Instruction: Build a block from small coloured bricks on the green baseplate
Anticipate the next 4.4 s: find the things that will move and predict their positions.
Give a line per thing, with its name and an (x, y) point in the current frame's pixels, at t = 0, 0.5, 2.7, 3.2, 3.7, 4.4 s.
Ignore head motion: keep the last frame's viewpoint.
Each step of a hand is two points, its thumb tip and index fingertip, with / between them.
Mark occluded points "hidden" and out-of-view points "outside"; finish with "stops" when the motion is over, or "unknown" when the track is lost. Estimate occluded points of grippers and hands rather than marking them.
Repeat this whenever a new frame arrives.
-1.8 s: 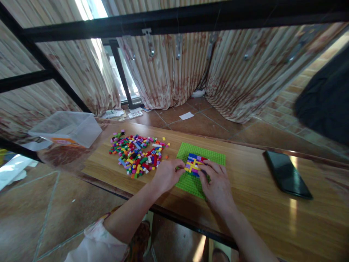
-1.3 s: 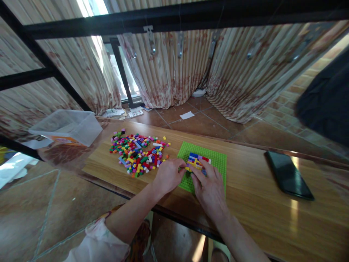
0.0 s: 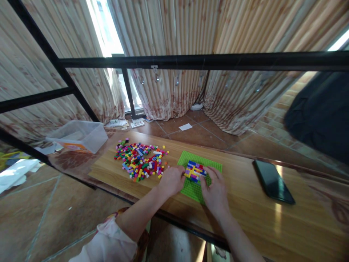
left hand: (183, 176)/(185, 176) (187, 187)/(191, 180) unknown
right hand: (203, 175)/(202, 167) (226, 193)/(223, 186) (157, 169)/(156, 166) (157, 169)/(156, 165) (160, 168)/(158, 162) (168, 177)/(165, 170)

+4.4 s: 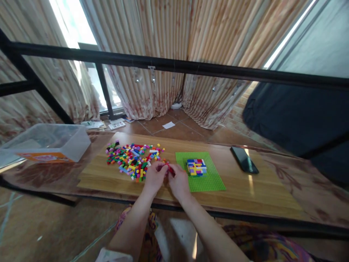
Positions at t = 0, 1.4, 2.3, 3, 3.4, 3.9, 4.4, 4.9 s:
left hand: (168, 166)/(168, 167) (170, 166)/(169, 164) (162, 169)/(165, 168) (119, 167)/(120, 164) (123, 167)/(124, 165) (130, 167)/(131, 164) (135, 166)/(136, 164) (142, 164)/(143, 164)
right hand: (170, 171)/(165, 166) (174, 173)/(171, 169) (172, 175)/(170, 173) (140, 180)/(139, 170) (155, 170)/(152, 167) (145, 174)/(142, 169) (142, 176)/(138, 171) (147, 174)/(140, 171)

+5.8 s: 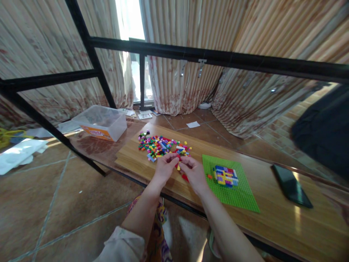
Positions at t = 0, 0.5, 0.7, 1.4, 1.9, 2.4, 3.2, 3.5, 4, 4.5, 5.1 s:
long yellow brick: (178, 167) (189, 170) (222, 182) (238, 183) (238, 185) (239, 189) (184, 185) stops
small orange brick: (210, 177) (210, 177) (210, 177) (210, 177) (210, 177) (210, 177) (201, 172) (198, 170) hidden hidden hidden
left hand: (181, 158)/(180, 157) (182, 158)/(179, 158) (181, 157)/(178, 158) (183, 158)/(178, 158) (182, 158)/(178, 157) (182, 157)/(178, 158) (179, 158)/(179, 157) (176, 157)/(176, 157) (174, 156)/(174, 157) (172, 156)/(173, 156) (175, 154)/(173, 155)
right hand: (179, 163)/(177, 160) (192, 166)/(189, 165) (225, 181)/(221, 177) (238, 183)/(235, 180) (237, 181)/(234, 181) (238, 188)/(234, 184) (203, 179)/(199, 171) (200, 174)/(194, 166) (195, 175)/(189, 169) (180, 169)/(178, 167) (226, 192)/(226, 188)

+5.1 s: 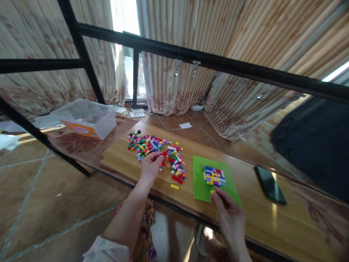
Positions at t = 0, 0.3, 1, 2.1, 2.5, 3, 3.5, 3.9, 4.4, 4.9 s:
long red brick: (164, 154) (166, 153) (168, 153) (169, 153) (168, 153) (168, 154) (170, 155) (172, 155) (167, 158) (166, 166)
small yellow brick: (213, 192) (231, 188) (226, 183) (225, 182) (225, 181) (226, 181) (222, 179) (222, 179) (220, 179) hidden
left hand: (166, 155)/(164, 156) (169, 155)/(166, 156) (172, 156)/(168, 156) stops
right hand: (214, 193)/(214, 189) (232, 190)/(232, 189) (228, 184)/(225, 183) (225, 183)/(226, 181) (226, 182)/(226, 179) (231, 182)/(228, 179) (224, 178)/(223, 178) (221, 179)/(221, 180) (219, 180)/(218, 180) (180, 181)/(175, 180)

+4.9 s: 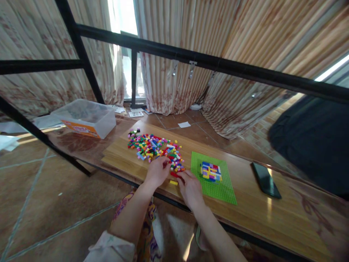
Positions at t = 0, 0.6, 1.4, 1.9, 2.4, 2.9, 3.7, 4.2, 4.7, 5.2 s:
long red brick: (175, 175) (215, 186) (215, 178) stops
long red brick: (165, 164) (174, 166) (167, 168) (167, 168) (167, 168) (167, 168) (170, 156) (161, 154) (167, 156) (170, 157)
left hand: (169, 164)/(171, 164) (177, 167)/(180, 165) (205, 183)/(213, 177) (204, 184)/(213, 176) (205, 183)/(213, 175) (203, 184)/(212, 176) (175, 154)/(174, 146) (167, 152)/(167, 147) (173, 155)/(175, 151) (176, 156)/(178, 153)
right hand: (179, 177)/(174, 176) (220, 186)/(217, 187) (221, 176)/(219, 180) (227, 177)/(222, 179) (223, 179)/(219, 180) (221, 177)/(218, 181) (205, 188)/(201, 186) (184, 175)/(181, 173) (189, 177)/(183, 175) (215, 183)/(210, 181)

